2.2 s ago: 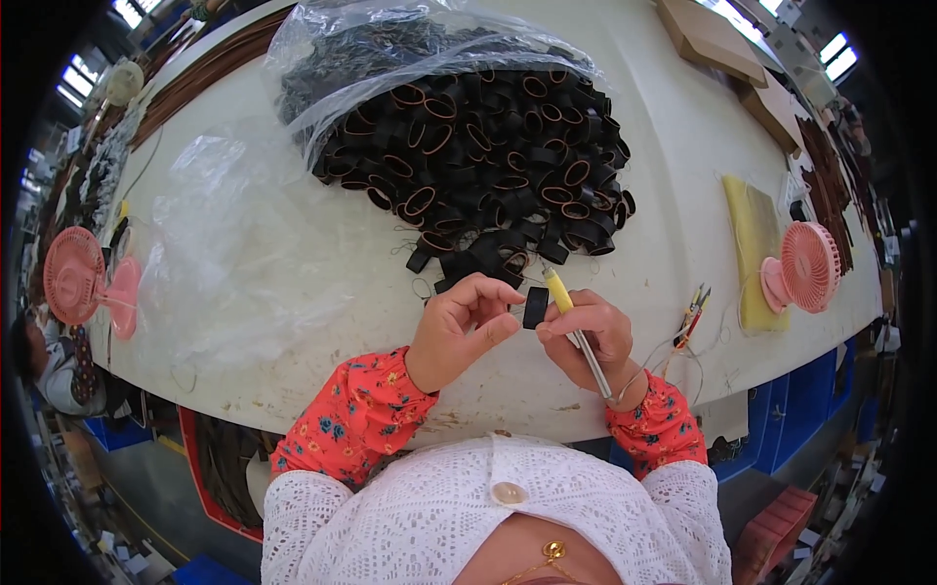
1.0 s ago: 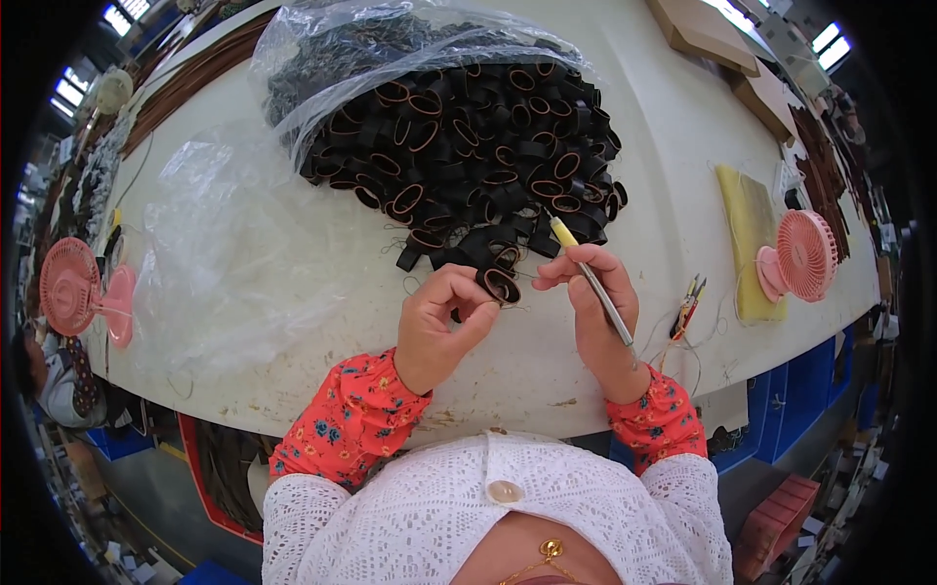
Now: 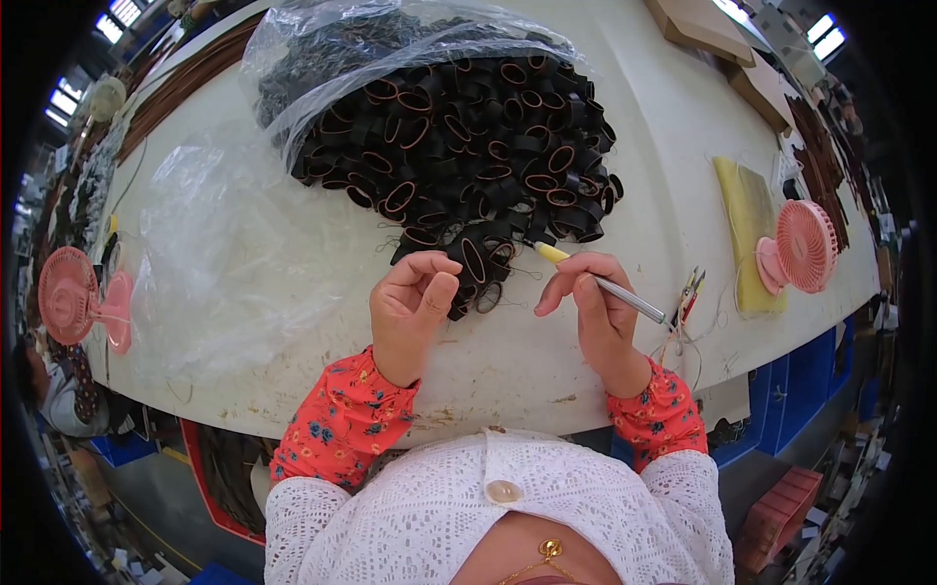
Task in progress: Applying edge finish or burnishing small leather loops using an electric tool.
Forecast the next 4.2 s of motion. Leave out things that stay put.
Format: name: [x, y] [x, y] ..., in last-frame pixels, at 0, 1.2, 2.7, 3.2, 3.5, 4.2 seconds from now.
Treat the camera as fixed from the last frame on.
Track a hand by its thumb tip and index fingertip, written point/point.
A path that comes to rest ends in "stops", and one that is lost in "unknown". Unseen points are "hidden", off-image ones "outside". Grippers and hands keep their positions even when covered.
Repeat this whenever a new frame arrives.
electric pen tool with yellow tip and metal handle: [597, 281] [558, 309] [568, 289] [580, 287] [589, 280] [588, 277]
small black leather loop: [468, 260] [502, 315] [260, 246] stops
small black leather loop: hidden hidden [508, 302] [517, 310] [525, 300] [527, 299]
left hand: [454, 280]/[450, 269] [496, 317]/[499, 307] [505, 315]/[501, 309] [489, 292]/[502, 283] [498, 304]/[506, 288] [511, 318]/[500, 312]
right hand: [583, 279]/[560, 270] [520, 333]/[517, 322] [523, 315]/[530, 292] [529, 313]/[543, 294] [537, 301]/[554, 280] [538, 293]/[554, 276]

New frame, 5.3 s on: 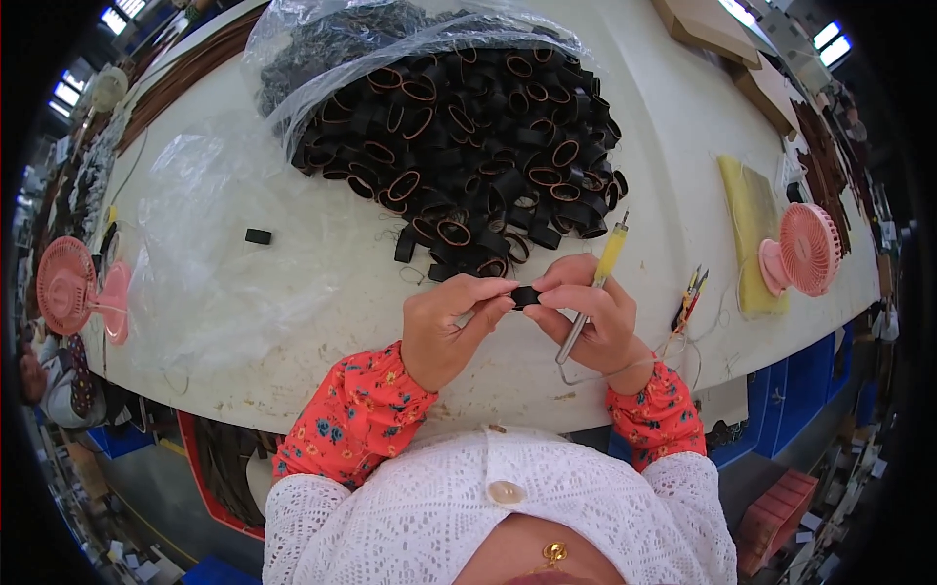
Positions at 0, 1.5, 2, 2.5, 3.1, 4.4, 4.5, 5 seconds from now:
electric pen tool with yellow tip and metal handle: [593, 292] [612, 278] [600, 282] [599, 283] [614, 281] [581, 283] [558, 288] [567, 297]
small black leather loop: [524, 297] [511, 308] [511, 309] [511, 310] [513, 307] [508, 293] [511, 296] [507, 303]
left hand: [503, 303]/[511, 280] [500, 300]/[498, 296] unknown
right hand: [529, 310]/[550, 293] [621, 275]/[575, 280] [591, 278]/[559, 293] [589, 277]/[557, 295] [604, 275]/[566, 284] [550, 296]/[551, 262] [528, 299]/[529, 270] [536, 304]/[535, 280]

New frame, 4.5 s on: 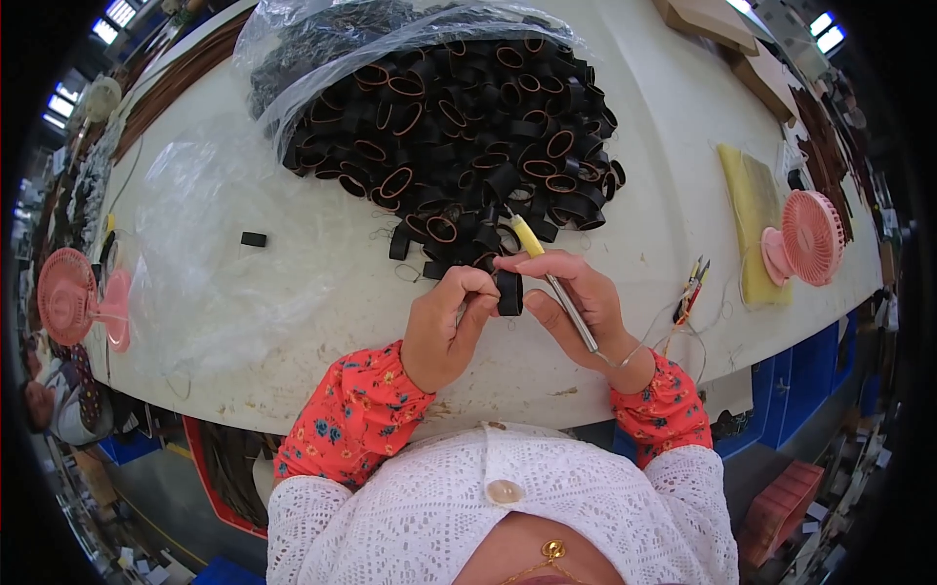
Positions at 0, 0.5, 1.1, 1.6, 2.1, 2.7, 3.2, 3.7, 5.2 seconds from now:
electric pen tool with yellow tip and metal handle: [555, 284] [564, 293] [586, 283] [584, 283] [584, 283] [549, 289] [582, 261] [556, 285] [565, 283]
small black leather loop: [508, 292] [504, 300] [501, 304] [501, 305] [501, 305] [498, 295] [527, 253] [502, 273] [509, 285]
left hand: [490, 296]/[488, 290] [486, 287]/[486, 284] [488, 289]/[485, 285] [488, 291]/[486, 287] [488, 290]/[485, 286] [479, 278]/[481, 268] [475, 275]/[470, 251] [495, 298]/[497, 288] [495, 307]/[491, 303]
right hand: [525, 295]/[525, 267] [533, 301]/[532, 276] [577, 282]/[543, 285] [572, 282]/[539, 287] [572, 280]/[540, 286] [517, 306]/[516, 278] [540, 271]/[556, 247] [516, 299]/[533, 277] [540, 291]/[543, 277]

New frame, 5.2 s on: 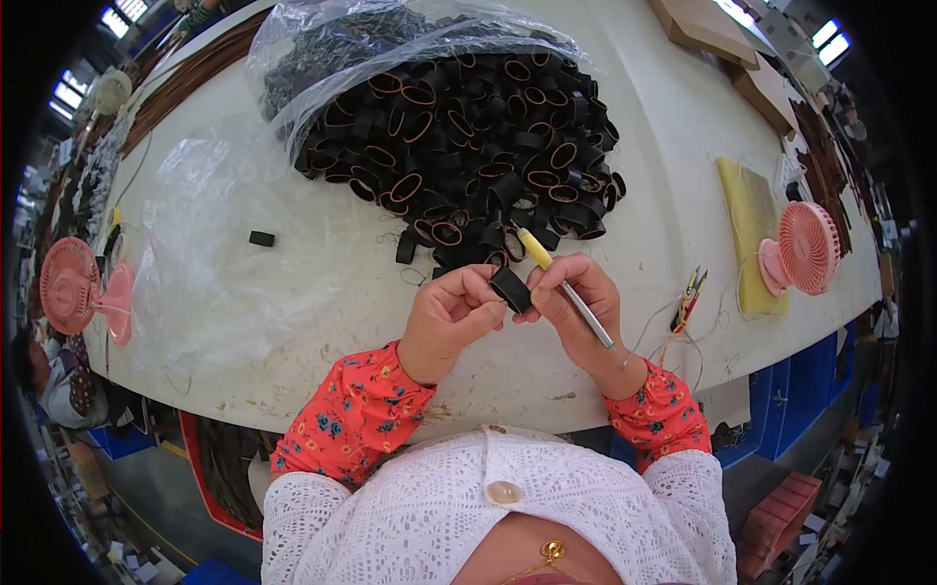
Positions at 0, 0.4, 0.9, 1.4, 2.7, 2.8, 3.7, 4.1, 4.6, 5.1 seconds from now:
electric pen tool with yellow tip and metal handle: [565, 288] [565, 288] [562, 286] [594, 288] [557, 289] [558, 289] [578, 286] [619, 351] [574, 271] [612, 267]
small black leather loop: [511, 290] [511, 279] [511, 280] [495, 273] [509, 290] [509, 288] [536, 275] [567, 366] [532, 274] [500, 264]
left hand: [497, 311]/[494, 307] [501, 308]/[497, 300] [502, 307]/[499, 300] [488, 296]/[484, 287] [493, 314]/[506, 316] [495, 316]/[508, 318] [521, 302]/[517, 291] [552, 383]/[552, 369] [513, 298]/[505, 293] [495, 290]/[487, 284]
right hand: [541, 296]/[545, 282] [522, 304]/[538, 277] [529, 294]/[535, 272] [590, 287]/[558, 274] [523, 294]/[529, 276] [524, 296]/[531, 278] [546, 296]/[555, 283] [574, 365]/[595, 368] [558, 279]/[556, 262] [610, 268]/[587, 248]

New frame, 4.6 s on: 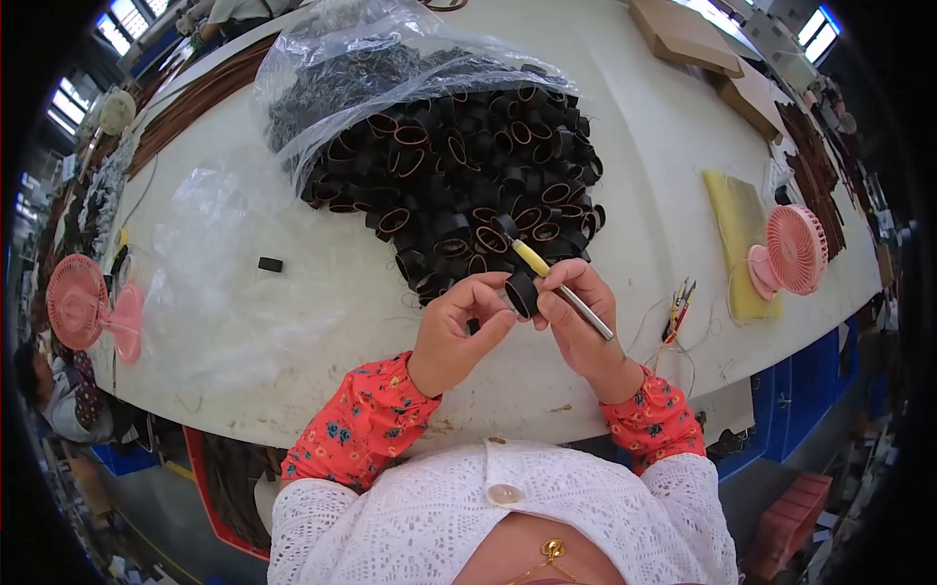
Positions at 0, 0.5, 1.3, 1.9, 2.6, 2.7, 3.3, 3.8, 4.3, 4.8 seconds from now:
electric pen tool with yellow tip and metal handle: [564, 290] [599, 284] [595, 298] [594, 291] [602, 298] [572, 306] [553, 306] [568, 297] [562, 306] [560, 304]
small black leather loop: [523, 294] [495, 287] [491, 280] [251, 276] stops
small black leather loop: hidden hidden hidden hidden [547, 378] [516, 331] [509, 319] [522, 308] [516, 303] [513, 315]
left hand: [509, 317]/[501, 313] [491, 311]/[484, 305] [484, 305]/[480, 299] [375, 292]/[370, 258] [532, 398]/[523, 382] [522, 356]/[504, 350] [484, 302]/[491, 301] [501, 324]/[503, 302] [499, 321]/[499, 304] [491, 314]/[489, 310]
right hand: [549, 298]/[547, 282] [597, 285]/[575, 268] [587, 298]/[563, 290] [593, 287]/[565, 284] [588, 309]/[574, 290] [557, 324]/[551, 302] [522, 324]/[524, 307] [534, 311]/[544, 292] [526, 322]/[537, 305] [523, 326]/[536, 308]

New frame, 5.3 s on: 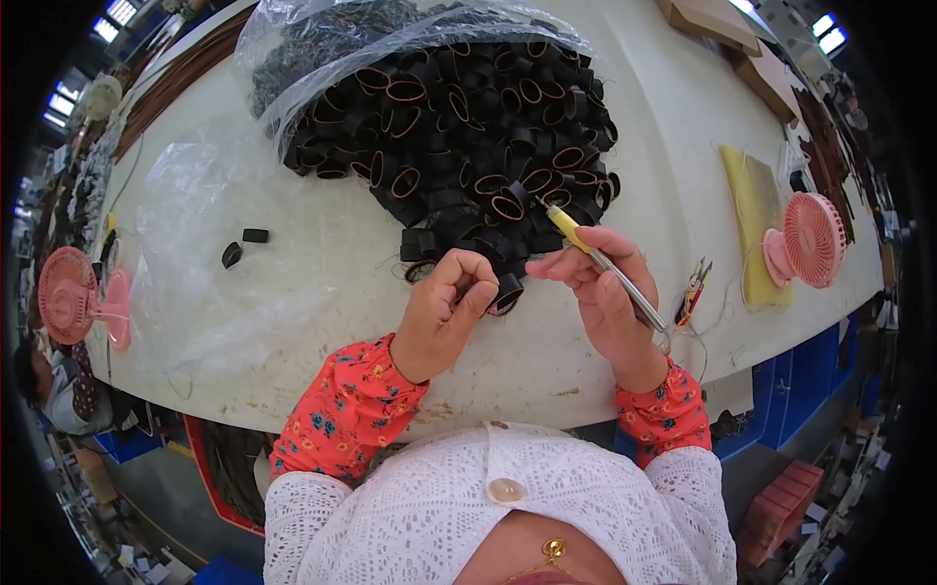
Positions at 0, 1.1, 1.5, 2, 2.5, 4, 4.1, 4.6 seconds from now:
electric pen tool with yellow tip and metal handle: [606, 266] [596, 281] [595, 281] [554, 286] [573, 297] [588, 281] [589, 280] [555, 294]
right hand: [617, 279]/[579, 229] [583, 277]/[548, 289] [583, 277]/[549, 288] [529, 295]/[529, 267] [534, 307]/[544, 284] unknown

